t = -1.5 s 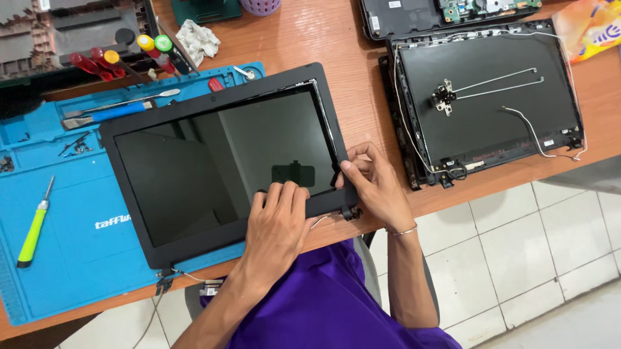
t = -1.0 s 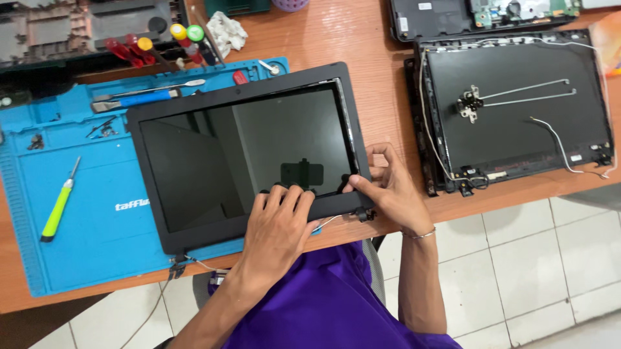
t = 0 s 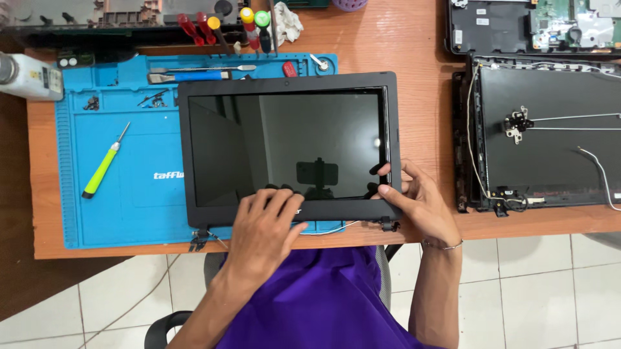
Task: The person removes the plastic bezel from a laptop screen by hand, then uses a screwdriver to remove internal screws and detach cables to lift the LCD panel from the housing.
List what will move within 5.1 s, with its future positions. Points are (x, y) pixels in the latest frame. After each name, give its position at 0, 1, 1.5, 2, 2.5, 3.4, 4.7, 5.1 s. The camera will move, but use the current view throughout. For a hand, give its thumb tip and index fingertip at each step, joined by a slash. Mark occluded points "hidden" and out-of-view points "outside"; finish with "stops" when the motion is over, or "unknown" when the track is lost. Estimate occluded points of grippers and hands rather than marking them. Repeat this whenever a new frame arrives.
black plastic Acer screen bezel: (289, 149) (291, 153) (289, 152) (290, 155) (292, 156) (293, 163) (405, 75) (497, 10)
laptop LCD panel in its lid housing: (287, 150) (290, 152) (291, 152) (291, 154) (287, 134) stops
left hand: (304, 227)/(298, 197) (301, 223)/(290, 201) (270, 228)/(253, 202) (243, 244)/(230, 216) (183, 195)/(173, 178) (184, 198)/(176, 181) (255, 104)/(247, 99) (346, 37)/(338, 30)
right hand: (381, 188)/(381, 172) (377, 196)/(376, 180) (378, 194)/(377, 178) (380, 200)/(379, 181) (385, 199)/(383, 179) (410, 180)/(400, 159) (562, 112)/(553, 110) outside/(618, 45)

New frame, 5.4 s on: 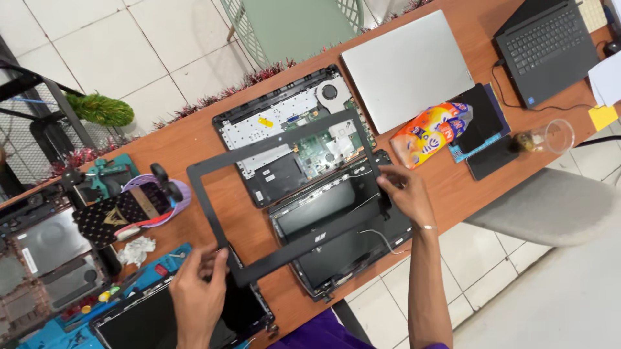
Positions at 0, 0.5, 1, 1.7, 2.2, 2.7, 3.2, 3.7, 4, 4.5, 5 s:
black plastic Acer screen bezel: (292, 196) (315, 130) (310, 135) (309, 137) (308, 138) (308, 139) (334, 143) stops
laptop LCD panel in its lid housing: (180, 318) (180, 318) (180, 318) (180, 318) (180, 318) (180, 318) (180, 318) (180, 318) (229, 303) (240, 303) (227, 303)
left hand: (223, 252)/(217, 248) (257, 181)/(247, 174) (258, 179)/(247, 172) (259, 180)/(248, 175) (261, 183)/(250, 179) (260, 189)/(249, 183) (242, 210)/(239, 208) (188, 296)/(188, 302) (148, 324)/(142, 318) (144, 333)/(124, 318) outside
right hand: (379, 181)/(379, 170) (387, 128)/(388, 117) (377, 133)/(378, 121) (377, 137)/(378, 125) (376, 138)/(376, 125) (379, 139)/(381, 126) (372, 157)/(372, 146) (302, 245)/(309, 251) (275, 272)/(277, 248) (280, 286)/(283, 261) (272, 287)/(272, 267)

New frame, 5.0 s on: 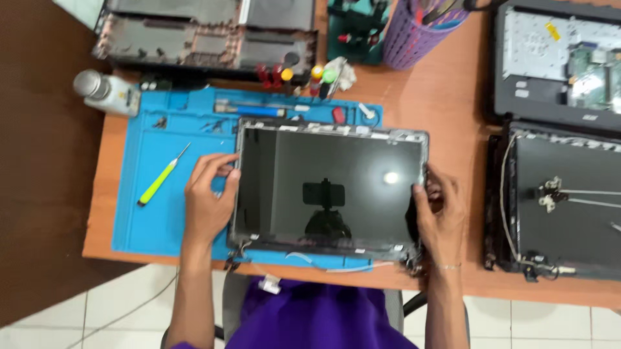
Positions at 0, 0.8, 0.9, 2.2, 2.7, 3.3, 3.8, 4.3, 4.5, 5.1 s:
laptop LCD panel in its lid housing: (330, 191) (323, 185) (323, 183) stops
lime-green screwdriver: (160, 179) (160, 179) (160, 179) (160, 179) (160, 179) (163, 147) (222, 97) stops
left hand: (236, 171)/(236, 156) (227, 172)/(226, 157) (228, 171)/(226, 155) (222, 164)/(222, 154) (161, 176)/(146, 164) (165, 149)/(162, 145) (225, 92)/(213, 89) (222, 90)/(211, 87) (224, 89)/(211, 88) (219, 85)/(209, 89)
right hand: (416, 187)/(428, 165) (416, 179)/(424, 158) (414, 179)/(424, 158) (409, 179)/(422, 156) (351, 178)/(360, 148) (267, 155)/(265, 119) (252, 154)/(255, 116) stops

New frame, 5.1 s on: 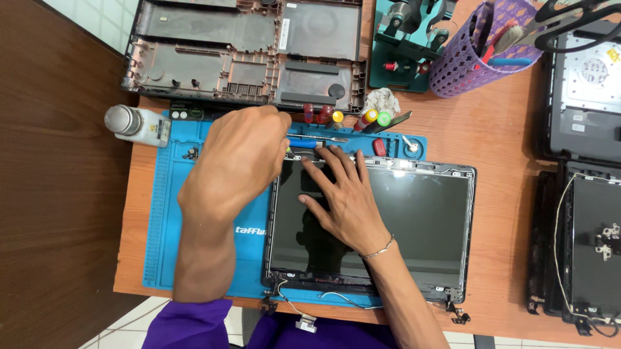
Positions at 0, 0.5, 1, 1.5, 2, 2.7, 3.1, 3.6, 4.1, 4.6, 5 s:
left hand: (282, 136)/(271, 140) (281, 143)/(282, 141) (302, 144)/(298, 141) (295, 144)/(297, 135) (295, 144)/(296, 136) (300, 147)/(300, 141) (302, 152)/(308, 138) (303, 149)/(305, 138) (292, 142)/(291, 142) (302, 141)/(291, 141) (288, 143)/(286, 143)

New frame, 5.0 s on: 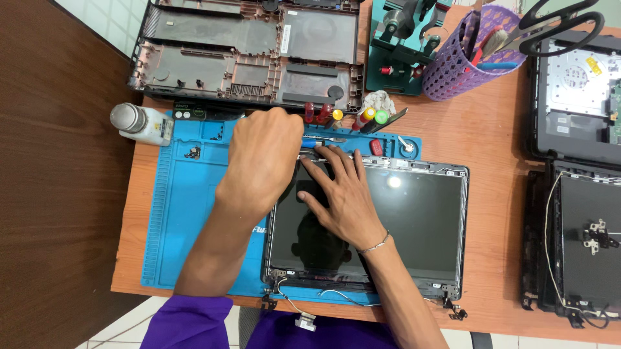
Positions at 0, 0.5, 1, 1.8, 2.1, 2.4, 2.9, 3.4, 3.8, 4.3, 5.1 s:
left hand: (286, 141)/(285, 141) (288, 144)/(286, 144) (286, 145)/(284, 143) (288, 145)/(290, 133) (292, 145)/(295, 127) (286, 145)/(287, 137) (289, 147)/(289, 143) (291, 145)/(291, 139) (292, 146)/(293, 136) (289, 142)/(288, 138) (293, 139)/(273, 136)

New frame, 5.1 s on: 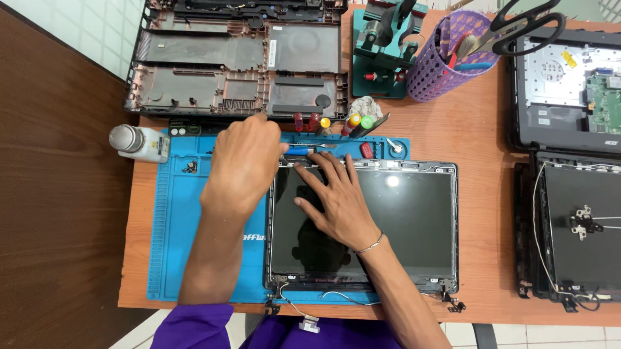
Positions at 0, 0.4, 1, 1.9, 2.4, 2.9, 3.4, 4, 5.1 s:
lime-green screwdriver: (281, 155) (281, 155) (198, 146) (168, 147) (185, 141) (180, 141) stops
left hand: (285, 148)/(266, 146) (285, 146)/(266, 146) (211, 148)/(201, 142) (176, 146)/(171, 143) (188, 141)/(184, 141) (183, 143)/(181, 144) (180, 143)/(177, 142) stops
right hand: (297, 201)/(297, 166) (297, 201)/(298, 164) (289, 197)/(289, 166) (233, 156)/(243, 151) (238, 137)/(240, 128) (245, 134)/(250, 128) (247, 144)/(245, 134) (242, 144)/(251, 143) (246, 167)/(230, 156)

